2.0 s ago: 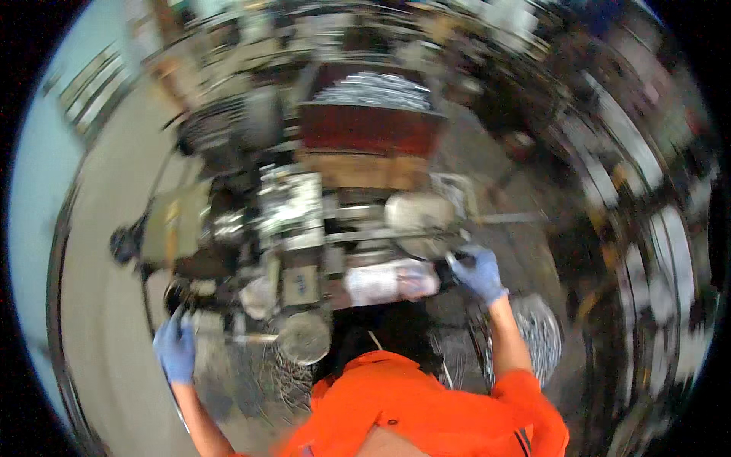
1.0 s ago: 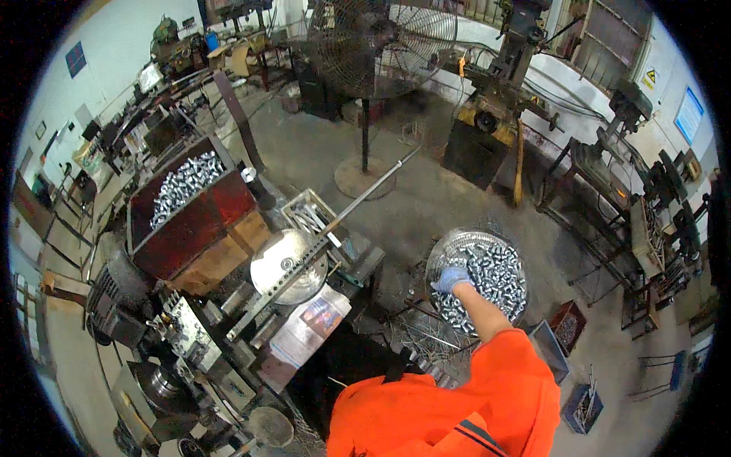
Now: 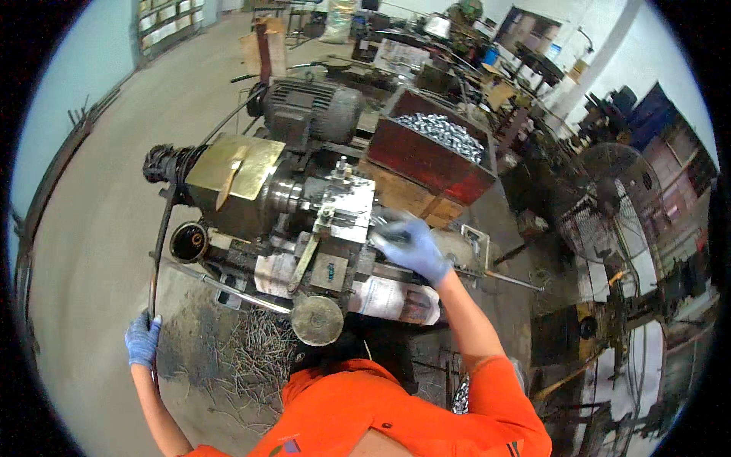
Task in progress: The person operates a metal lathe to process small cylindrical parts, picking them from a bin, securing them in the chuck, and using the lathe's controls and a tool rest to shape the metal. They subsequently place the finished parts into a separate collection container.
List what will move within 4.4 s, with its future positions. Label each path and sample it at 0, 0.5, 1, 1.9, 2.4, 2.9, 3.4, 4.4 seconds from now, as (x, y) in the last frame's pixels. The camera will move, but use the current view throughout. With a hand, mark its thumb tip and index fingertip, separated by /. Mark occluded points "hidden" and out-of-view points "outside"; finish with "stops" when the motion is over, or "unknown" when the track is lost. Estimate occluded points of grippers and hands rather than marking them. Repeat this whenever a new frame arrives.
long curved steel clamping lever: (158, 260) (153, 270) (148, 297) (129, 297) stops
steel feed lever with large disc: (511, 280) (511, 280) (511, 280) (511, 280) (514, 282) (512, 282) (513, 284) (505, 326)
steel cross-slide lever with round hub: (232, 290) (232, 290) (232, 290) (232, 290) (232, 290) (232, 290) (232, 290) (215, 283)
small cylindrical metal part: (378, 224) (305, 190) (292, 190) (305, 198) stops
left hand: (158, 316)/(148, 312) (162, 334)/(151, 333) (160, 351)/(150, 350) (187, 292)/(181, 291) (231, 289)/(227, 291) (227, 291)/(222, 290) (224, 287)/(220, 284) (199, 242)/(194, 239)
right hand: (378, 240)/(381, 234) (292, 204)/(308, 194) (283, 187)/(300, 192) (366, 202)/(373, 200) (496, 272)/(502, 277) (502, 269)/(507, 274) (506, 280)/(507, 285) (505, 331)/(515, 335)

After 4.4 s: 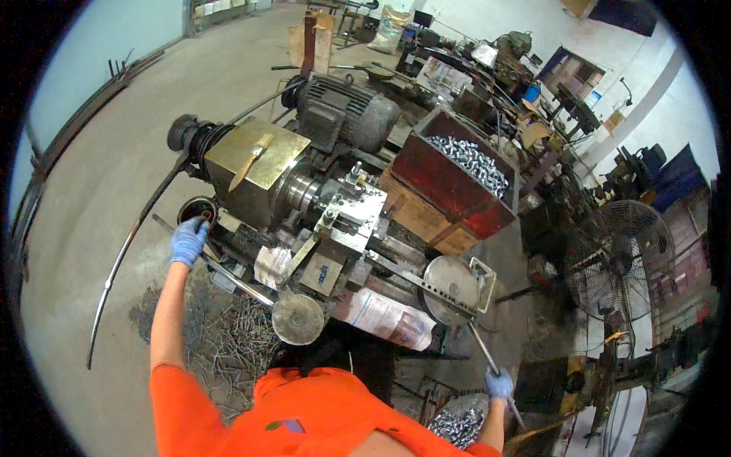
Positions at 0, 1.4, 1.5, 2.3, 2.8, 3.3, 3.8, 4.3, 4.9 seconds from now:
steel feed lever with large disc: (493, 368) (486, 379) (496, 371) (515, 337) (504, 359) (486, 384) (481, 385) (475, 391) (467, 398)
small wooden-handled brush: (250, 161) (250, 161) (250, 161) (309, 213) (247, 170) (257, 158) stops
left hand: (207, 220)/(203, 216) (217, 176)/(210, 159) (237, 175)/(224, 153) (308, 225)/(305, 215) (249, 179)/(247, 166) (184, 223)/(182, 227) (192, 230)/(194, 249) (193, 228)/(197, 244) (191, 221)/(193, 228)
right hand: (492, 373)/(500, 380) (484, 385)/(493, 385) (496, 372)/(504, 376) (514, 337)/(518, 336) (502, 359)/(510, 362) (495, 432)/(500, 438) (489, 442)/(494, 449) (481, 453)/outside (477, 452)/(481, 456)

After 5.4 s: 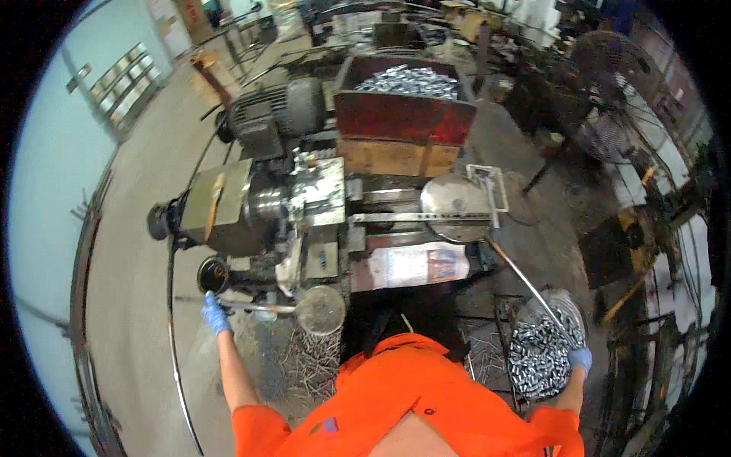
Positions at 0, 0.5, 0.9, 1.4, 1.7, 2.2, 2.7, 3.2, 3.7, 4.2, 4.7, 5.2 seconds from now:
steel feed lever with large disc: (536, 294) (534, 289) (533, 291) (533, 293) (533, 293) (533, 294) (534, 293) (531, 298) (532, 209) (536, 201) stops
left hand: (209, 288)/(219, 296) (208, 290)/(221, 299) (208, 290)/(220, 298) (208, 289)/(220, 296) (207, 289)/(220, 295) (207, 290)/(219, 293) (206, 293)/(219, 295) (206, 293)/(220, 296) (210, 296)/(227, 300) (251, 311)/(243, 306) (270, 315)/(264, 315) (178, 315)/(177, 314)
right hand: (573, 352)/(580, 352) (574, 351)/(580, 349) (572, 353)/(578, 356) (570, 358)/(577, 359) (567, 360)/(577, 359) (569, 359)/(576, 361) (570, 362)/(578, 361) (530, 308)/(545, 300) (540, 210)/(553, 203) (509, 266)/(521, 262) (506, 265)/(516, 262) (314, 203)/(325, 189)

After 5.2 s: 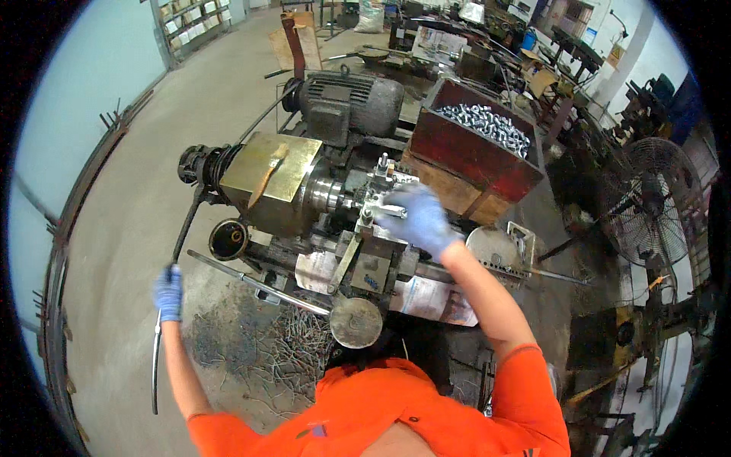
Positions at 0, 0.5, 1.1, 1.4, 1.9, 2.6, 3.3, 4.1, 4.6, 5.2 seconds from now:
long curved steel clamping lever: (166, 297) (193, 290) (186, 313) (184, 322) stops
small wooden-handled brush: (268, 174) (268, 174) (268, 174) (268, 174) (251, 189) (320, 222) (263, 170) (268, 174) stops
small cylindrical metal part: (344, 198) (340, 196) (463, 137) hidden hidden hidden hidden hidden hidden hidden
small cylindrical metal part: hidden hidden hidden hidden hidden hidden hidden hidden (494, 361) (480, 265)
left hand: (179, 269)/(177, 267) (193, 310)/(191, 324) (213, 260)/(193, 246) (262, 199)/(241, 176) (257, 200)/(252, 192) (316, 231)/(314, 219) (233, 189)/(223, 168) (217, 219)/(214, 218) (187, 247)/(184, 245) (164, 284)/(160, 278)
right hand: (381, 215)/(393, 204) (324, 216)/(341, 207) (443, 147)/(458, 141) (472, 192)/(484, 175) (482, 271)/(487, 265) (500, 293)/(505, 288) (555, 364)/(553, 368) (484, 380)/(492, 383) (486, 378)/(491, 376) (477, 281)/(481, 272)

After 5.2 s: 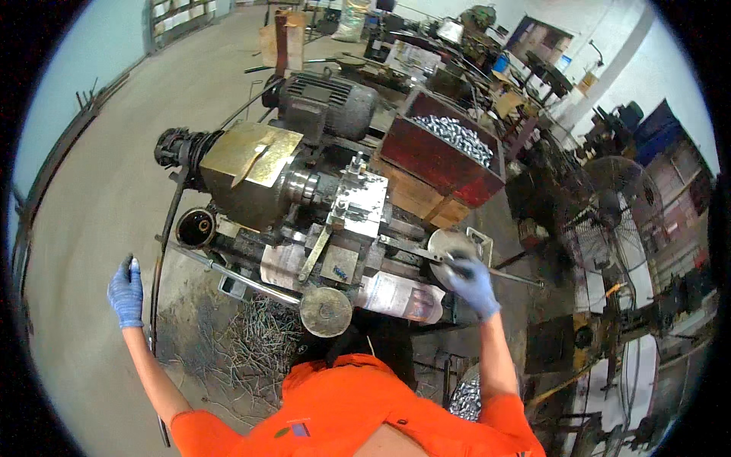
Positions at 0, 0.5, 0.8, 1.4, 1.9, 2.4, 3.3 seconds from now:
long curved steel clamping lever: (155, 297) (154, 290) (157, 280) (155, 295) (114, 255) (136, 278) (136, 278)
small cylindrical metal part: (447, 259) (322, 190) (327, 181) (311, 189) (322, 192) stops
left hand: (133, 262)/(128, 256) (148, 304)/(149, 301) (152, 299)/(152, 302) (158, 332)/(150, 330) (103, 290)/(101, 283) (198, 282)/(195, 285) (193, 242)/(188, 237)
right hand: (444, 274)/(448, 266) (310, 211)/(326, 197) (305, 194)/(327, 189) (292, 168)/(310, 179) (295, 166)/(314, 174) (411, 189)/(414, 188) (507, 287)/(519, 280)

